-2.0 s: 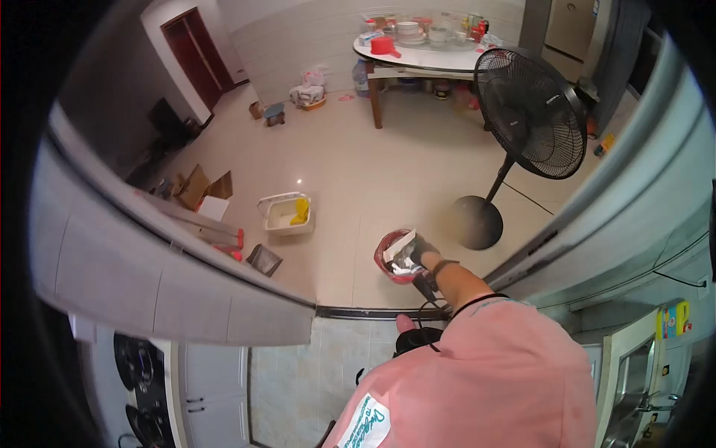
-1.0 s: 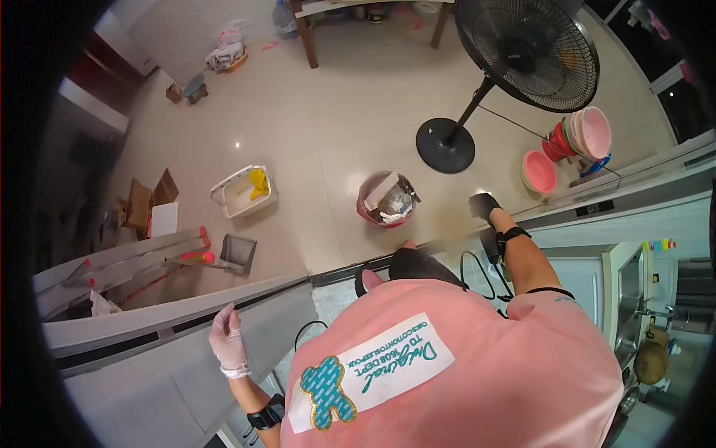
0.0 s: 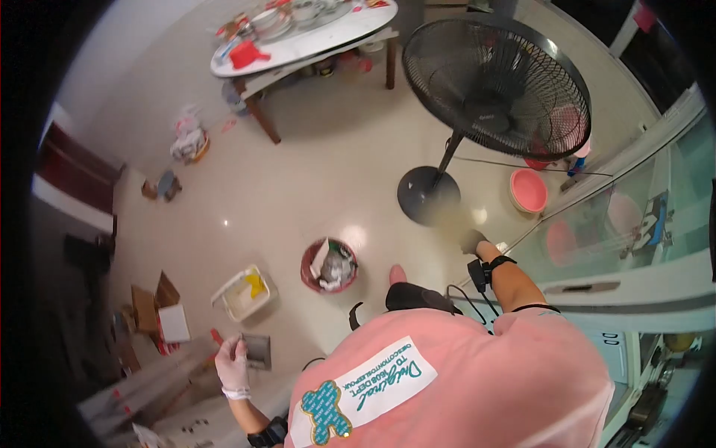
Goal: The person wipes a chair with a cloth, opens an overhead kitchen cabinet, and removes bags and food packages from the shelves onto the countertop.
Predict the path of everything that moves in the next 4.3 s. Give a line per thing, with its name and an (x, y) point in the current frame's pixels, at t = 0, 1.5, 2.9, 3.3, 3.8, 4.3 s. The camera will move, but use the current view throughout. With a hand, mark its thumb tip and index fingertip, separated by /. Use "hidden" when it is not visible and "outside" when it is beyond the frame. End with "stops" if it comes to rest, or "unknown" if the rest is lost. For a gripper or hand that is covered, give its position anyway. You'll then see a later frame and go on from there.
black pedestal fan: (490, 101) (490, 101) (456, 142) (449, 152) (461, 169) (463, 163)
left hand: (242, 339)/(240, 333) (458, 106)/(470, 105) (433, 118)/(450, 120) (434, 127)/(449, 130) (437, 143)/(457, 144) (430, 137)/(446, 140)
right hand: (466, 249)/(465, 245) (417, 252)/(416, 257) (260, 200)/(257, 203) (270, 199)/(268, 202) (301, 178)/(300, 182) (289, 190)/(288, 194)

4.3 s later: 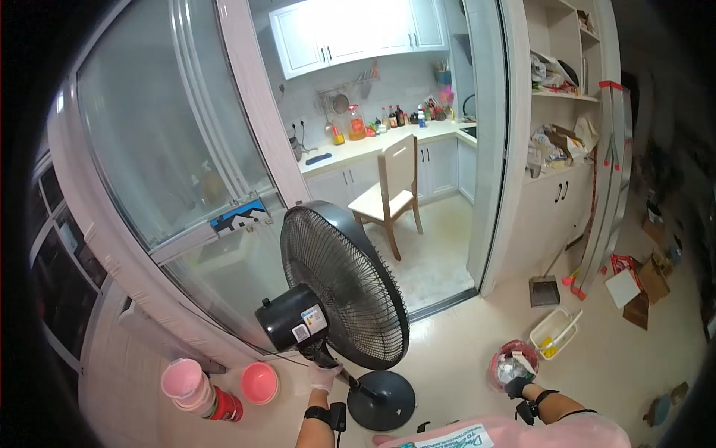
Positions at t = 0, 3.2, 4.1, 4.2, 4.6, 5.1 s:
white wooden chair: (388, 198) (387, 178) (394, 186) (393, 188) stops
left hand: (343, 364)/(331, 356) (330, 242)/(331, 248) (303, 237)/(304, 243) (293, 241)/(292, 247) (281, 186)/(281, 190) (311, 166)/(310, 167)
right hand: (506, 393)/(508, 392) (405, 152)/(408, 151) (408, 142)/(416, 139) stops

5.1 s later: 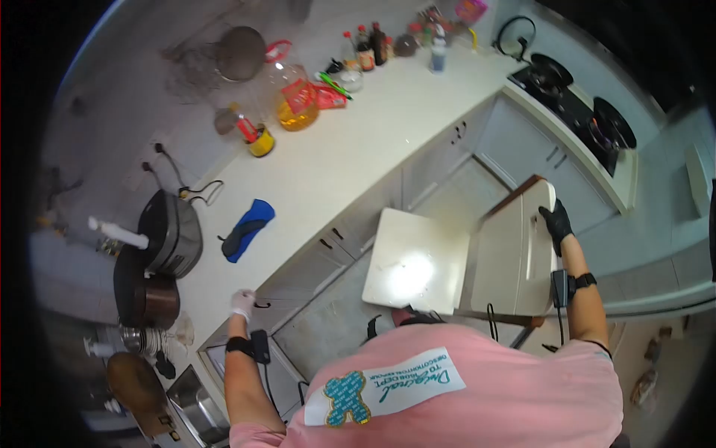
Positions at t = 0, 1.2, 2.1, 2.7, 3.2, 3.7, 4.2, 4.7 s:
white wooden chair: (464, 264) (455, 278) (455, 278) (455, 278) (455, 278) (453, 275) (460, 272) (471, 264)
blue cloth: (247, 230) (274, 205) (457, 268) (417, 198) (310, 172) stops
left hand: (256, 291)/(251, 291) (268, 190)/(273, 195) (316, 233)/(316, 207) (315, 229)/(316, 206) (313, 229)/(314, 206) (311, 231)/(313, 208) (308, 243)/(298, 219) (269, 254)/(252, 237)
right hand: (540, 205)/(547, 196) (496, 160)/(502, 136) (451, 271)/(451, 273) (421, 177)/(417, 175) (388, 126)/(390, 117) (527, 239)/(542, 232) (537, 229)/(543, 221) (542, 215)/(547, 208)

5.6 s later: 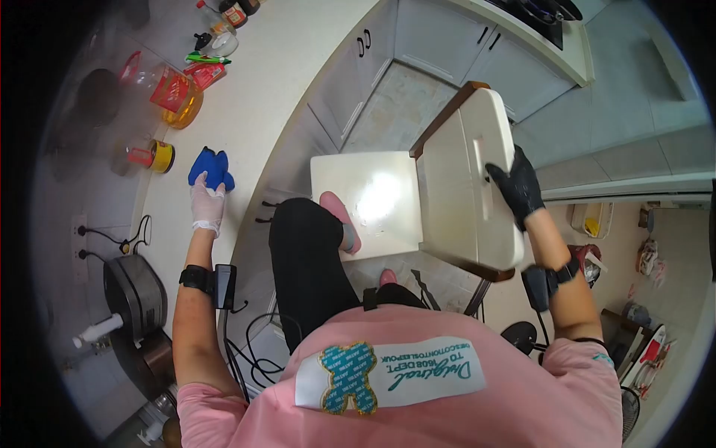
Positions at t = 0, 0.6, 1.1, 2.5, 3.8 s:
white wooden chair: (420, 202) (414, 141) (414, 141) hidden hidden
left hand: (221, 181)/(204, 168) (229, 64)/(226, 55) (138, 6)/(140, 1) unknown
right hand: (490, 165)/(506, 144) (494, 160)/(510, 148) (513, 151)/(517, 154) unknown

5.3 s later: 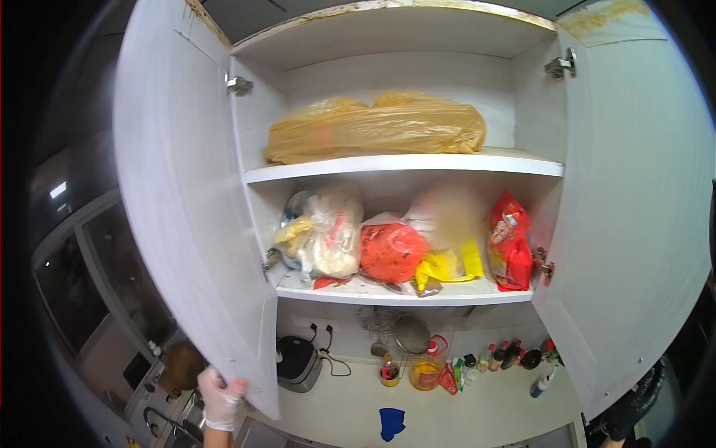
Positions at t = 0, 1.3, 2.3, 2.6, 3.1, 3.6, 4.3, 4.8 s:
white cabinet door: (632, 213) (610, 183) stops
white cabinet door: (196, 207) (212, 261) (174, 275) (169, 269) (164, 232) (161, 242) (157, 244) (157, 230)
long yellow plastic bag: (377, 130) (377, 130) (377, 130) (377, 130) (377, 130) (340, 134) (343, 131) (347, 128)
left hand: (243, 376)/(237, 368) (159, 339)/(167, 331) stops
right hand: (636, 377)/(655, 360) (524, 341)/(524, 333) (361, 251)/(367, 219) (314, 239)/(313, 206) (325, 147)/(318, 111) (363, 151)/(357, 111) (364, 143)/(359, 114) (372, 133)/(362, 116)

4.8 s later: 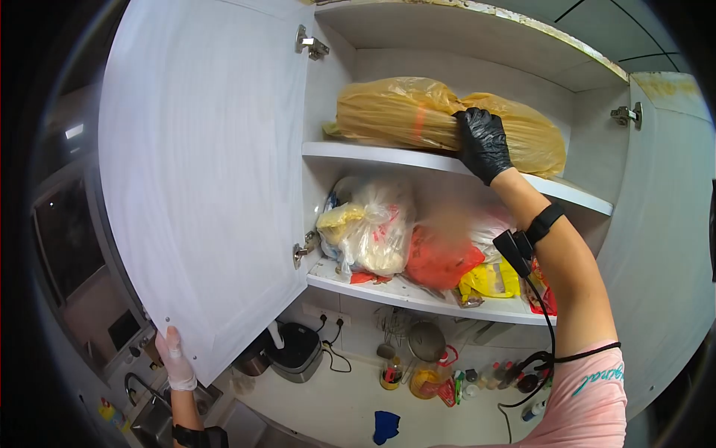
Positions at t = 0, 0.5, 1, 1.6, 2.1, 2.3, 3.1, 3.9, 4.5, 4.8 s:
white cabinet door: (201, 185) (233, 124) stops
long yellow plastic bag: (450, 123) (463, 125) (470, 125) (482, 128) (479, 128) (479, 129) (535, 141) (386, 374) (403, 429) (429, 437)
left hand: (168, 324)/(173, 308) (169, 324)/(144, 308) (452, 145)/(452, 102) (468, 120)/(454, 94) (462, 117)/(449, 98) (457, 105)/(444, 93) (511, 56)/(513, 51) (340, 354)/(343, 348) (390, 421)/(391, 418) (415, 418)/(417, 409)
right hand: (465, 135)/(460, 115) (473, 143)/(467, 129) (470, 149)/(469, 138) (472, 162)/(470, 147) (470, 163)/(468, 147) (471, 162)/(469, 146) (473, 174)/(476, 144) (376, 409)/(363, 394) (414, 429)/(414, 406) (430, 427)/(430, 423)

